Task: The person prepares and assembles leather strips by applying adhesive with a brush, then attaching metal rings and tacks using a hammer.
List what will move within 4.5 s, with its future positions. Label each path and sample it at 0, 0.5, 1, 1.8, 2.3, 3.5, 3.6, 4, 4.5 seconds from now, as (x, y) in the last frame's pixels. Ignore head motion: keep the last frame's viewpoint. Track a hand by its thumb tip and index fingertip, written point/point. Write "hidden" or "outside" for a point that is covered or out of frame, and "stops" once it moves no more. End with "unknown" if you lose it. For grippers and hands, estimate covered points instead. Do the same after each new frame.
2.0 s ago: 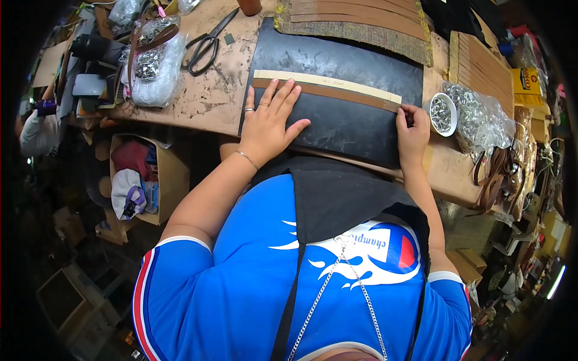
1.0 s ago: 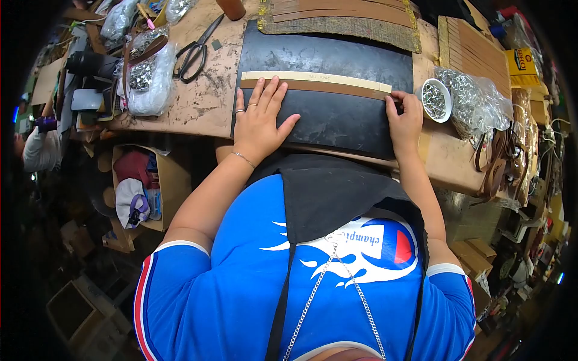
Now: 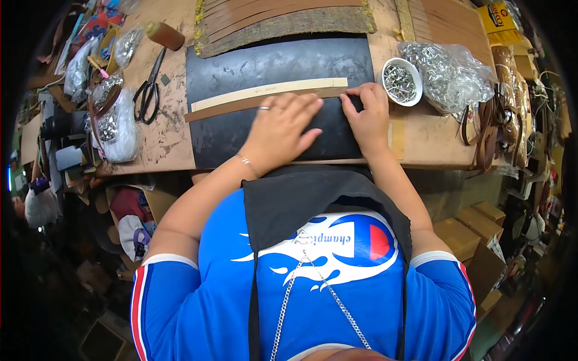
left hand: (314, 132)/(317, 100) (328, 130)/(333, 99) (328, 130)/(333, 99) (326, 123)/(334, 98) (234, 122)/(234, 107) (224, 101)/(215, 77) (226, 106)/(216, 82) (244, 140)/(234, 113) (247, 139)/(235, 108)

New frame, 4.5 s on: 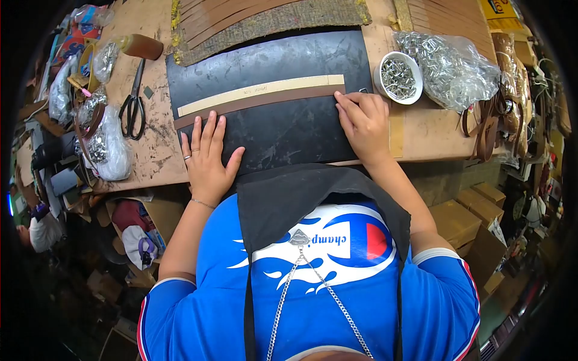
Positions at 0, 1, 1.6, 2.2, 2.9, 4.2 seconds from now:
yellow marking pen: (75, 83) (75, 83) (75, 83) (75, 83) (73, 86) (411, 101)
pink pen cap: (86, 92) (86, 92) (86, 92) (86, 92) (87, 91) (307, 129)
right hand: (339, 109)/(337, 95) (340, 108)/(337, 95) (340, 107)/(336, 95) (341, 106)/(336, 94) (342, 105)/(339, 93) (393, 94)/(379, 89)

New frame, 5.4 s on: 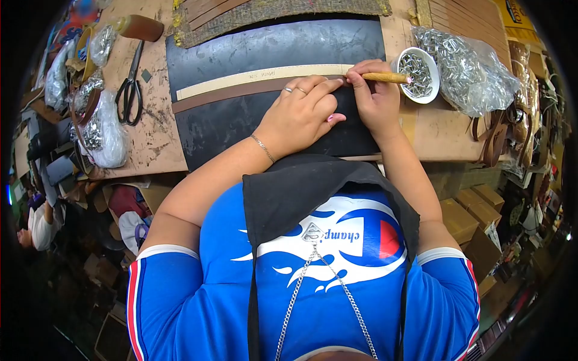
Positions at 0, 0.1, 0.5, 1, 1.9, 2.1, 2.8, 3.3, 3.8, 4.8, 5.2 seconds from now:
brown leather strip: (265, 87) (265, 87) (265, 86) (265, 86) (265, 88) (260, 95) (257, 163) (257, 163) (245, 107) (324, 121) (319, 124)
yellow marking pen: (381, 78) (381, 78) (384, 79) (385, 81) (396, 84) (412, 105) (328, 142) (356, 66) (391, 36) (408, 55) (408, 55)
pink pen cap: (331, 118) (331, 118) (330, 118) (330, 118) (330, 118) (319, 114) (305, 149) (330, 81) (371, 42) (395, 74) (395, 74)
rectangular metal ring: (377, 88) (377, 88) (377, 88) (377, 88) (377, 88) (377, 88) (377, 88) (377, 88) (377, 88) (373, 80) (362, 83)
right hand: (347, 74)/(355, 72) (348, 75)/(355, 72) (350, 78)/(359, 79) (350, 80)/(359, 80) (360, 76)/(367, 76) (381, 79)/(386, 71) (345, 140)/(336, 129) (384, 80)/(371, 61) (414, 35)/(404, 26) (377, 88)/(354, 65) (375, 88)/(348, 71)

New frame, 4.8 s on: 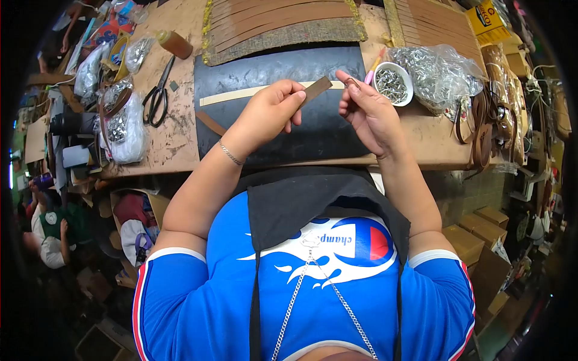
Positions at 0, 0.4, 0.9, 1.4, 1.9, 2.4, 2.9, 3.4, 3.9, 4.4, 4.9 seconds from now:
brown leather strip: (309, 92) (307, 97) (305, 99) (308, 103) (296, 103) (301, 112) (302, 124) (296, 132) (297, 135) (302, 135) (293, 142)
rectangular metal ring: (351, 84) (344, 88) (325, 93) (318, 101) (309, 100) (315, 106) (316, 106) (311, 111) (313, 118) (314, 124) (309, 127)
left hand: (304, 93)/(308, 98) (300, 98)/(305, 102) (300, 103)/(303, 104) (301, 107)/(301, 106) (310, 112)/(300, 104) (304, 117)/(306, 105) (303, 115)/(312, 106) (299, 122)/(303, 113) (301, 123)/(304, 119) (302, 133)/(304, 129) (303, 134)/(302, 126)
right hand: (352, 87)/(337, 75) (352, 88)/(333, 81) (331, 98)/(322, 83) (320, 104)/(315, 92) (324, 107)/(324, 97) (332, 125)/(327, 118) (319, 122)/(322, 115) (316, 128)/(320, 101) (315, 132)/(310, 111) (316, 140)/(310, 119) (312, 144)/(305, 126)

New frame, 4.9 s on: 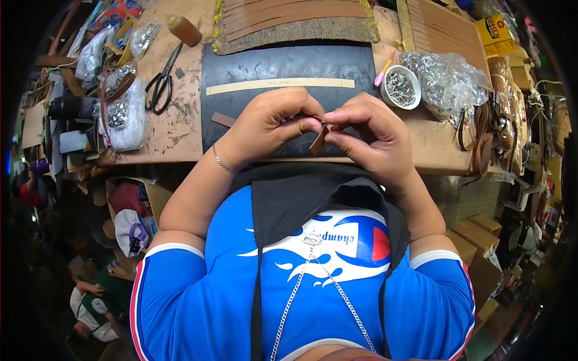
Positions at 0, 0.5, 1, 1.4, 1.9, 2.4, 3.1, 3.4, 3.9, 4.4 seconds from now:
brown leather strip: (320, 137) (316, 131) (311, 120) (315, 123) (317, 121) (310, 115) (315, 123) (315, 123) (311, 113) (314, 118)
rectangular metal ring: (326, 124) (333, 120) (331, 120) (325, 122) (329, 120) (330, 115) stops
left hand: (319, 130)/(318, 122) (317, 131)/(321, 122) (314, 133)/(318, 123) (309, 121)/(318, 128) (312, 121)/(317, 124) (313, 123)/(314, 117) (310, 132)/(321, 126) (311, 132)/(323, 123) (309, 124)/(316, 114) (309, 127)/(315, 118)
right hand: (328, 141)/(324, 122) (328, 134)/(330, 115) (329, 130)/(335, 110) (325, 140)/(322, 104) (328, 141)/(323, 106) (328, 128)/(326, 104) (326, 137)/(329, 107) (326, 138)/(327, 107) (327, 124)/(328, 108) (334, 121)/(325, 97)

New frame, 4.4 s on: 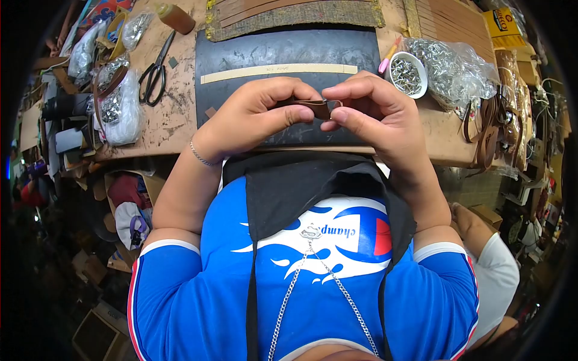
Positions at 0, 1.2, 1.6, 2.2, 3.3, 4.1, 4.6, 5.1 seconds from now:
rectangular metal ring: (334, 106) (334, 121) (333, 125) (334, 109) (331, 112) (336, 108) (339, 108) (342, 107)
left hand: (308, 118)/(315, 108) (312, 125)/(322, 114) (311, 133)/(317, 118) (313, 129)/(319, 109) (310, 119)/(310, 115) (320, 122)/(311, 111) (313, 130)/(304, 118) (323, 128)/(326, 109)
right hand: (336, 112)/(326, 86) (332, 136)/(320, 103) (333, 140)/(313, 106) (333, 128)/(323, 102) (337, 128)/(326, 98) (331, 120)/(333, 100) (337, 122)/(342, 106) (342, 118)/(350, 105)

